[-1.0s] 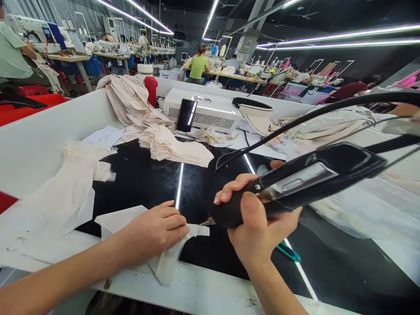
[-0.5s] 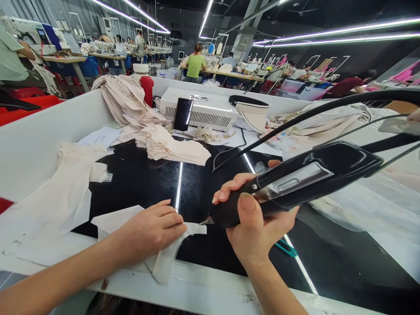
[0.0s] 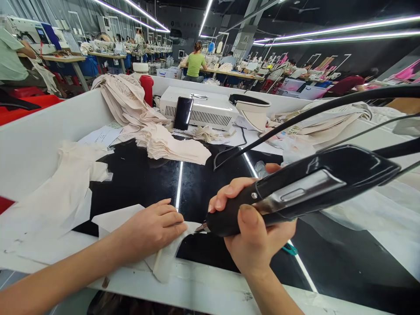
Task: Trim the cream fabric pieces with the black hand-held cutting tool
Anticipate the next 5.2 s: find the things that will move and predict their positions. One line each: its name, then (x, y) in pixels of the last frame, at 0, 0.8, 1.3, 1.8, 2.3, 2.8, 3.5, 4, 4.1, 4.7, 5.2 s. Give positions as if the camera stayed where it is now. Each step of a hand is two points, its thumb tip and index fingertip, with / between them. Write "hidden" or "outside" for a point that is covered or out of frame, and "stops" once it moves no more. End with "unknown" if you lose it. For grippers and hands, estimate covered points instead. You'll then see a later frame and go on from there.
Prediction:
black hand-held cutting tool: (302, 191) (306, 197) (321, 221) (321, 238) (307, 232) (272, 189) (261, 181) (256, 182) (251, 178) (255, 180) (288, 214)
cream fabric piece: (154, 241) (153, 243) (146, 223) (144, 218) (150, 219) (151, 219) (151, 219) (153, 217) (153, 216) (154, 217) (162, 224)
left hand: (179, 229)/(186, 229) (176, 230)/(186, 230) (160, 234)/(178, 233) (163, 234)/(179, 232) (184, 278)/(189, 237) (187, 279)/(189, 236) (182, 267)/(184, 234) (180, 271)/(180, 237) (179, 271)/(180, 238) (165, 239)/(176, 237) (162, 224)/(168, 222)
right hand: (241, 199)/(270, 166) (243, 198)/(278, 174) (245, 214)/(289, 189) (240, 224)/(289, 198) (247, 223)/(290, 190) (216, 191)/(251, 169) (209, 185)/(237, 178) (207, 184)/(240, 162) (204, 180)/(236, 160) (217, 180)/(250, 155) (243, 210)/(272, 176)

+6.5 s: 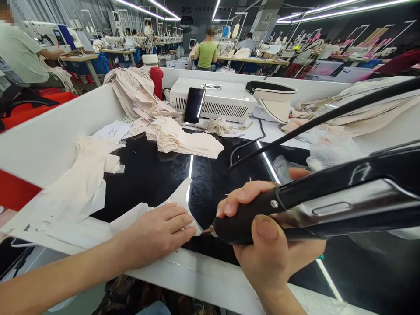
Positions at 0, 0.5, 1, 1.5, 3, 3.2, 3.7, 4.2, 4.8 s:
black hand-held cutting tool: (325, 207) (302, 190) (288, 181) (292, 182) (279, 179) (281, 175) (279, 178) (281, 180) (273, 179)
cream fabric piece: (167, 210) (168, 213) (168, 212) (170, 218) (176, 223) (176, 224) (180, 228) (169, 236) (171, 236)
left hand: (187, 232)/(195, 229) (188, 231)/(200, 230) (188, 232)/(200, 231) (196, 250)/(203, 237) (190, 244)/(195, 229) (190, 245)/(194, 230) (193, 237)/(191, 227) (173, 208)/(186, 209) (171, 213)/(188, 221)
right hand: (251, 207)/(294, 172) (252, 186)/(290, 158) (238, 178)/(276, 155) (234, 181)/(271, 156) (228, 178)/(267, 152) (229, 175)/(265, 152) (225, 180)/(265, 152) (224, 181)/(260, 155) (227, 176)/(266, 148)

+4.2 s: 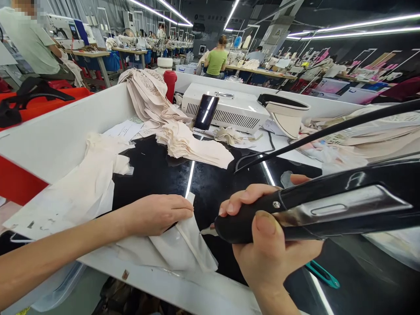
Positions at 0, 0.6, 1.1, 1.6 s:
black hand-held cutting tool: (322, 210) (310, 206) (309, 192) (307, 182)
cream fabric piece: (173, 245) (176, 246) (179, 250) (179, 252)
left hand: (179, 216)/(193, 218) (177, 221)/(194, 232) (179, 225)/(198, 236) (178, 229)/(199, 237)
right hand: (252, 202)/(293, 178) (255, 196)/(298, 171) (249, 184)/(294, 166) (245, 180)/(289, 163)

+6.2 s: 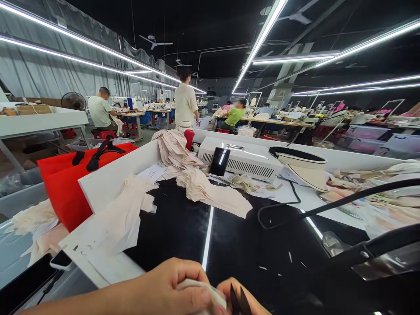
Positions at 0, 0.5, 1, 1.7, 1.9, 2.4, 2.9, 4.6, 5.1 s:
cream fabric piece: (200, 291) (165, 303) (163, 309) (163, 312) (162, 312) (160, 313) outside outside (187, 297)
teal thread snips: hidden outside (220, 305) (210, 309) (210, 308) (208, 304) (207, 306) hidden hidden
left hand: (211, 305)/(203, 306) (205, 291)/(198, 292) (201, 296)/(200, 299) (200, 304)/(201, 309) (199, 304)/(200, 309) (199, 303)/(199, 308) (201, 310)/outside outside (208, 292)/(207, 295)

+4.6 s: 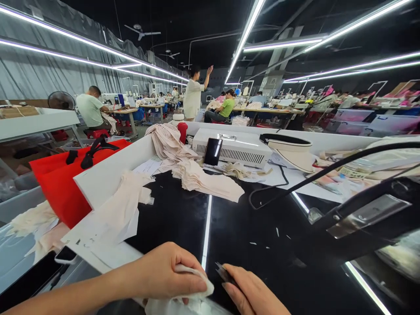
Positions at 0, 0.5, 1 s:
cream fabric piece: (187, 293) (186, 272) (181, 240)
left hand: (207, 288)/(205, 294) (204, 266)/(204, 269) (183, 212)/(182, 215)

